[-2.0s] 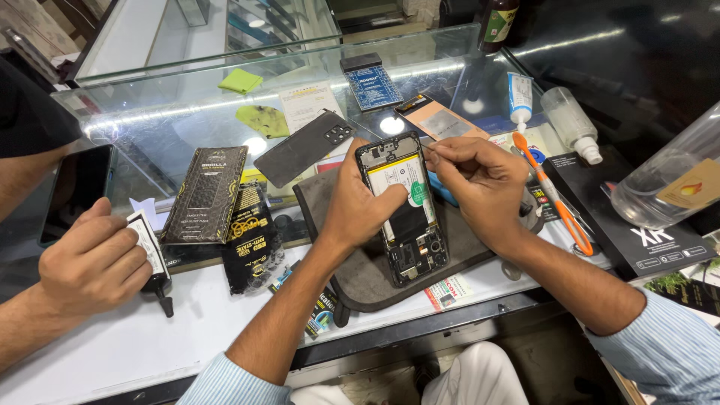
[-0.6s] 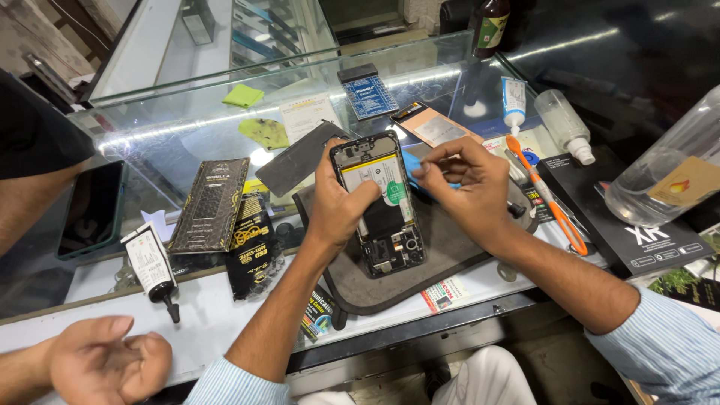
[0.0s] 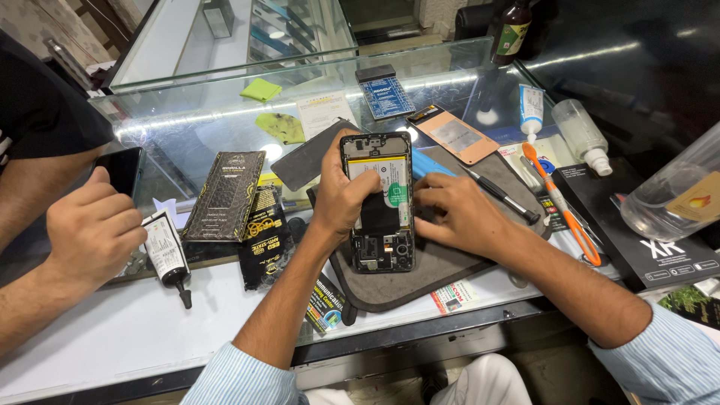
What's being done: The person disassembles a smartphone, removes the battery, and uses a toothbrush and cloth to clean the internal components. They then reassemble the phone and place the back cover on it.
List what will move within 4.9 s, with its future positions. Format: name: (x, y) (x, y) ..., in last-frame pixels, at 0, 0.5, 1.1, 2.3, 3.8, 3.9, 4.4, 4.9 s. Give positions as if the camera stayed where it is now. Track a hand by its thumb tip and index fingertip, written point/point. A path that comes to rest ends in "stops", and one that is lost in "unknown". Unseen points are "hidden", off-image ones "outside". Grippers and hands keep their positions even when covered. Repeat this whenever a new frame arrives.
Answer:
opened smartphone with exposed battery: (379, 202) (394, 208) (403, 215) (405, 216) (414, 219) (412, 219) (378, 199) (361, 218)
left hand: (375, 176)/(371, 155) (398, 180)/(387, 153) (409, 191)/(394, 156) (410, 191)/(394, 160) (420, 185)/(394, 156) (417, 186)/(390, 152) (379, 159)/(354, 138) (375, 185)/(374, 175)
right hand: (414, 223)/(415, 206) (443, 162)/(429, 154) (444, 157)/(429, 159) (446, 163)/(432, 159) (472, 151)/(475, 153) (475, 149)/(479, 152) (450, 174)/(447, 151) (435, 231)/(438, 225)

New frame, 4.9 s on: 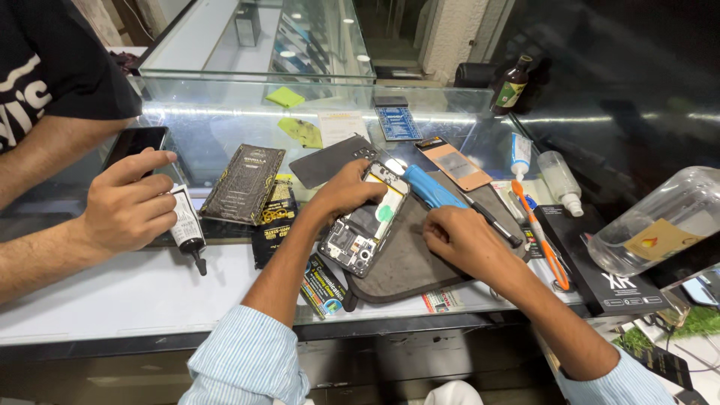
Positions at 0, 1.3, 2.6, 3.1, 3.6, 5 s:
opened smartphone with exposed battery: (364, 218) (385, 247) (384, 248) (385, 249) (383, 248) (397, 238)
left hand: (383, 190)/(382, 183) (414, 266)/(403, 215) (415, 267)/(404, 215) (416, 266)/(405, 214) (417, 267)/(408, 213) (433, 293)/(433, 245)
right hand: (431, 235)/(434, 230) (442, 227)/(440, 217) (431, 222)/(427, 211) (444, 248)/(436, 232) (465, 235)/(458, 222) (472, 261)/(467, 247)

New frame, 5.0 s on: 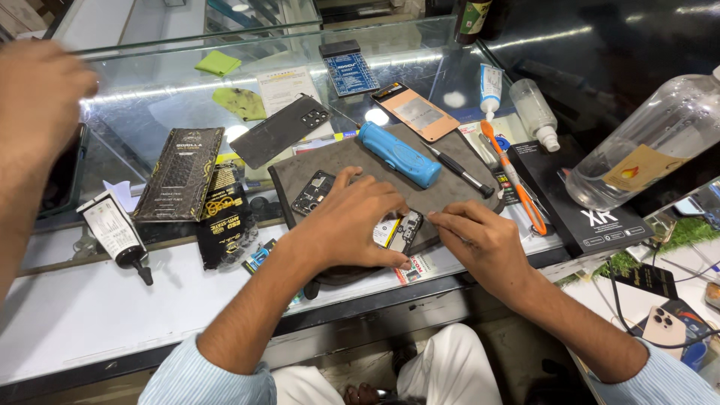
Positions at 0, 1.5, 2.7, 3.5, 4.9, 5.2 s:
opened smartphone with exposed battery: (358, 215) (335, 230) (316, 231) stops
left hand: (401, 270)/(398, 216) (331, 296)/(339, 268) (320, 281)/(302, 253) (322, 282)/(302, 262) stops
right hand: (442, 228)/(435, 214) (411, 237)/(401, 230) (378, 190)/(370, 183) (372, 209)/(367, 196) (368, 189)/(364, 179) (372, 188)/(364, 184)

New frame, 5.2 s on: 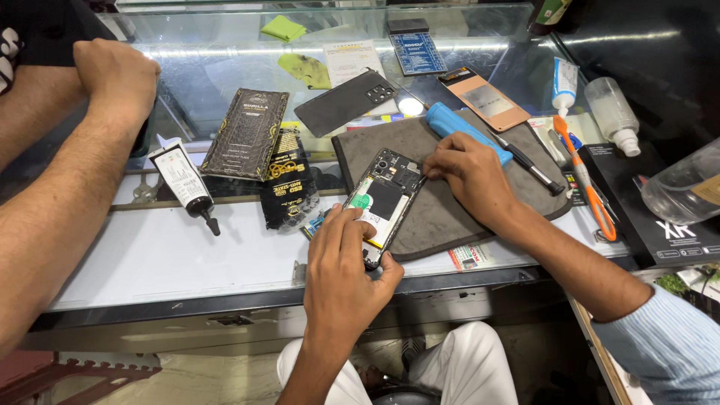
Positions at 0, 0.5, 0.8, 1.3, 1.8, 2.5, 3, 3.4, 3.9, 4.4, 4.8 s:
right hand: (436, 170)/(429, 165) (443, 169)/(428, 167) (436, 170)/(425, 168) (438, 172)/(426, 169) (438, 174)/(427, 169) (435, 171)/(427, 167) (441, 174)/(425, 174) (437, 176)/(426, 175) (442, 176)/(429, 174) (439, 184)/(425, 180) (431, 190)/(429, 182)

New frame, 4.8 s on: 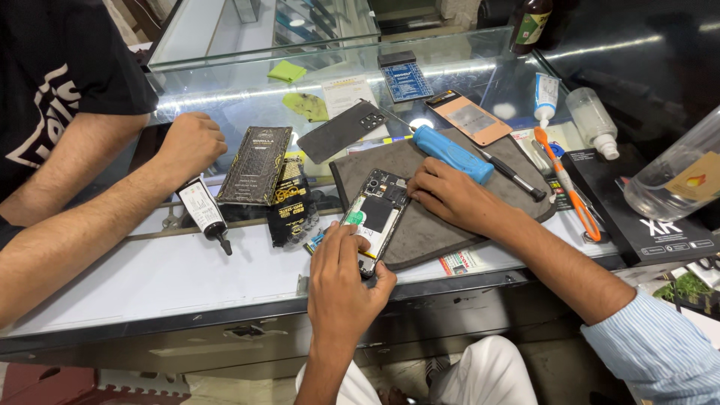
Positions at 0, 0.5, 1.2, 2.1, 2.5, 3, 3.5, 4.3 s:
right hand: (415, 200)/(413, 193) (415, 199)/(414, 190) (414, 197)/(413, 189) (418, 187)/(416, 178) (419, 190)/(417, 182) (428, 194)/(414, 187) (434, 184)/(424, 183) (419, 191)/(418, 182)

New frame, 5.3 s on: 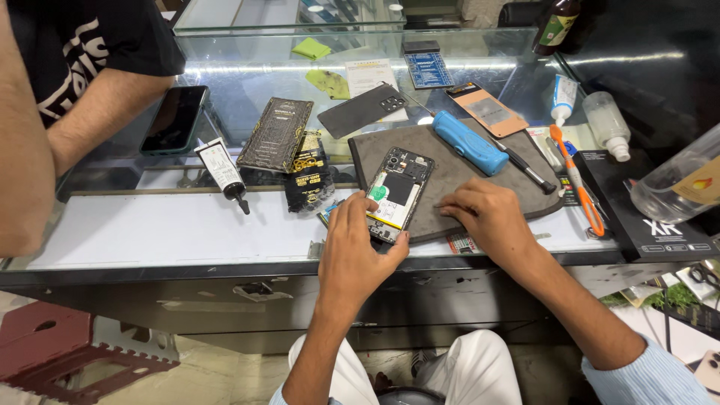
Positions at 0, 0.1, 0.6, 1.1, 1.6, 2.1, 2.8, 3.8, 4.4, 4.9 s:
left hand: (404, 236)/(370, 201) (408, 238)/(373, 205) (416, 245)/(380, 210) (412, 246)/(378, 211) stops
right hand: (445, 209)/(443, 198) (454, 214)/(444, 202) (439, 206)/(432, 196) (435, 212)/(429, 201) (437, 207)/(432, 198) (436, 221)/(425, 211) (436, 214)/(427, 203) (435, 219)/(425, 207) (435, 218)/(425, 206) (435, 212)/(427, 202)

